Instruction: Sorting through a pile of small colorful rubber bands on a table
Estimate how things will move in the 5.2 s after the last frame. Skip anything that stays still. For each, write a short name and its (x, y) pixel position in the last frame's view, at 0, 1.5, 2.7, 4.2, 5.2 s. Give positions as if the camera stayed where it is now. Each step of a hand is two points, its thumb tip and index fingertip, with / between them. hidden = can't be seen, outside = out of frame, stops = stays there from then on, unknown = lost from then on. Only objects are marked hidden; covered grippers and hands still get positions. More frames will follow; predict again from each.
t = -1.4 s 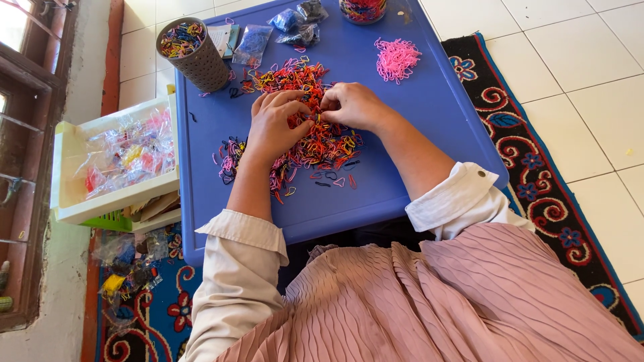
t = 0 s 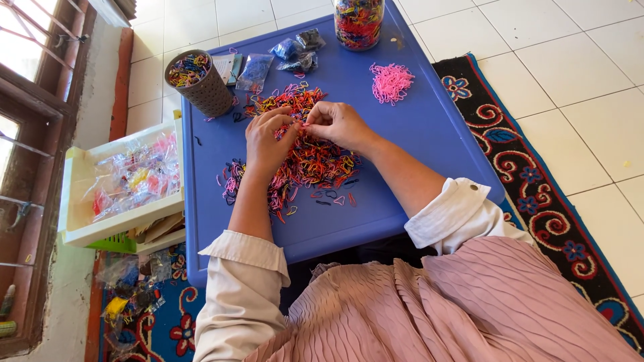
left hand: (300, 124)/(296, 124) (314, 143)/(311, 135) (307, 138)/(304, 134) (302, 129)/(300, 130) (296, 135)/(291, 135)
right hand: (306, 131)/(306, 125) (317, 143)/(321, 140) (314, 131)/(311, 132) (306, 140)/(305, 128) (357, 99)/(352, 96)

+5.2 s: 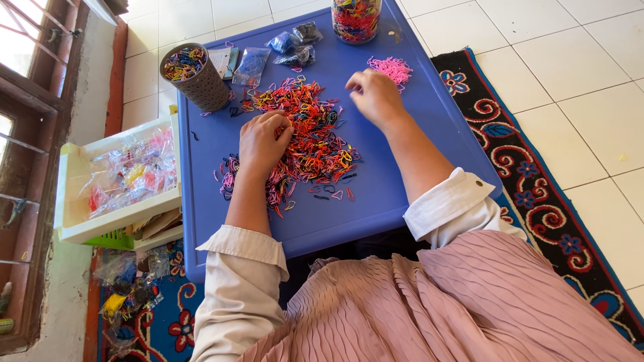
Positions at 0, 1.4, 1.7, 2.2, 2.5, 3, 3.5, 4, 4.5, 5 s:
left hand: (293, 130)/(287, 129) (304, 123)/(300, 110) (301, 122)/(297, 118) (297, 121)/(294, 118) (299, 123)/(296, 119) (299, 124)/(296, 118) (298, 122)/(292, 118) (299, 119)/(289, 101) (290, 120)/(282, 108) (279, 112)/(272, 108)
right hand: (354, 94)/(349, 90) (306, 119)/(307, 119) (302, 119)/(303, 121) (339, 115)/(339, 112) (340, 115)/(344, 112) (295, 123)/(294, 118) (297, 114)/(297, 111) (316, 98)/(316, 96) (342, 99)/(340, 96) (327, 153)/(352, 164)

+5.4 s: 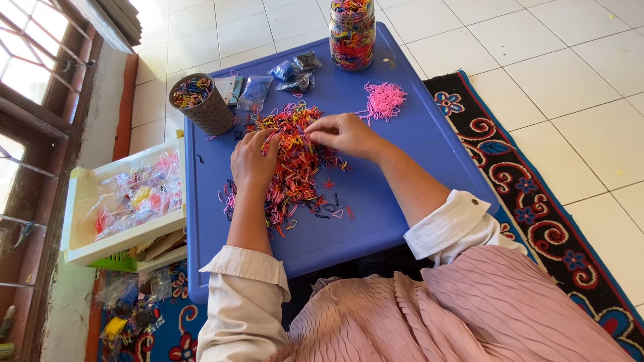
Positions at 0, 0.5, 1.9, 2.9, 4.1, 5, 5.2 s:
left hand: (277, 135)/(274, 132) (309, 156)/(303, 137) (297, 141)/(293, 137) (301, 145)/(296, 142) (289, 148)/(295, 147) (304, 149)/(302, 147) (299, 146)/(296, 139)
right hand: (310, 138)/(305, 136) (321, 133)/(318, 130) (306, 136)/(301, 133) (302, 137)/(296, 133) (315, 157)/(315, 154) (307, 148)/(306, 148) (333, 124)/(333, 125)

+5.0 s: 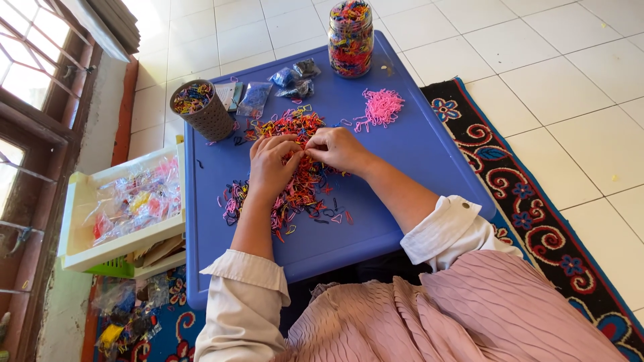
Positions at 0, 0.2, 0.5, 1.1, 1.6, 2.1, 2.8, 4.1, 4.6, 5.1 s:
pile of multicolored rubber bands: (298, 168) (298, 168) (298, 168) (298, 168) (293, 166) (292, 160) (293, 152) (297, 148) (301, 160) (301, 160)
left hand: (303, 153)/(300, 151) (297, 150)/(294, 143) (294, 152)/(290, 146) (293, 154)/(290, 145) (281, 141)/(278, 133) (225, 128)/(227, 120) (265, 138)/(266, 134) (297, 159)/(298, 151) (288, 140)/(284, 136) (298, 145)/(294, 140)
right hand: (305, 152)/(305, 152) (331, 128)/(331, 129) (353, 118)/(350, 114) (349, 124)/(352, 120) (303, 144)/(305, 129) (279, 256)/(258, 246) (304, 137)/(297, 132) (310, 169)/(318, 131) (304, 137)/(302, 135) (298, 140)/(293, 128)

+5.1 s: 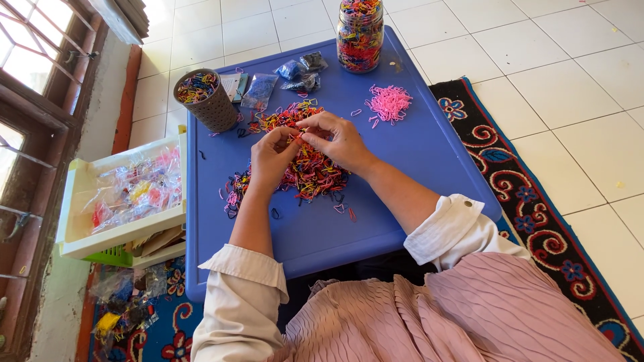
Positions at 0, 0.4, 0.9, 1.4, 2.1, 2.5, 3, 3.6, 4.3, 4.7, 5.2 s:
left hand: (303, 140)/(299, 135) (304, 142)/(302, 133) (295, 135)/(297, 126) (297, 136)/(296, 126) (293, 134)/(291, 125) (292, 138)/(292, 129) (288, 138)/(290, 128) (301, 144)/(302, 134) (306, 150)/(297, 117) (307, 153)/(299, 132) (307, 156)/(302, 134)
right hand: (303, 135)/(298, 123) (311, 124)/(308, 120) (307, 134)/(307, 127) (301, 143)/(304, 130) (297, 147)/(299, 144) (310, 144)/(310, 142) (374, 102)/(371, 96) (304, 140)/(300, 133) (311, 136)/(304, 135) (306, 144)/(301, 143) (304, 149)/(302, 149)

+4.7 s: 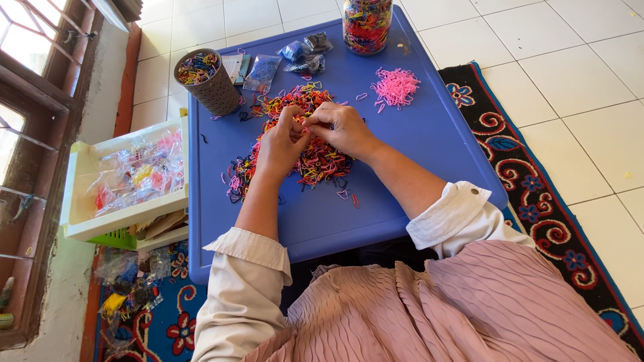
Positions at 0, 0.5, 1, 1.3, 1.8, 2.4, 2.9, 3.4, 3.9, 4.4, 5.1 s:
left hand: (310, 137)/(302, 116) (310, 141)/(305, 117) (320, 142)/(310, 115) (298, 129)/(291, 115) (300, 129)/(293, 121) (298, 129)/(293, 120) (297, 129)/(293, 120) (294, 126)/(289, 116) (280, 121)/(270, 115) (304, 120)/(294, 98) (291, 122)/(294, 118)
right hand: (309, 128)/(304, 126) (307, 133)/(306, 132) (313, 123)/(308, 117) (367, 78)/(361, 78) (386, 78)/(382, 75) (355, 96)/(352, 82) (330, 115)/(333, 97) (341, 115)/(329, 91) (358, 100)/(351, 96) (311, 134)/(305, 108) (325, 117)/(320, 116)

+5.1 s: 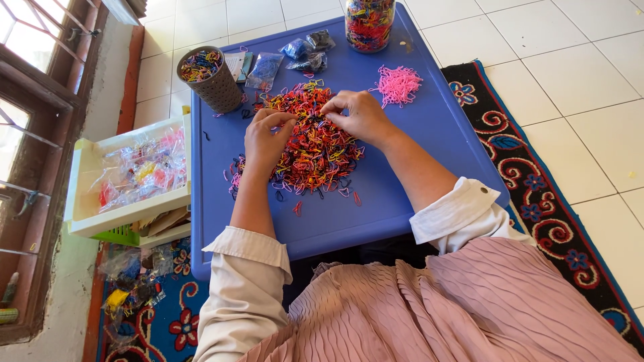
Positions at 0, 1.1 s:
left hand: (293, 121)/(296, 116) (305, 138)/(298, 133)

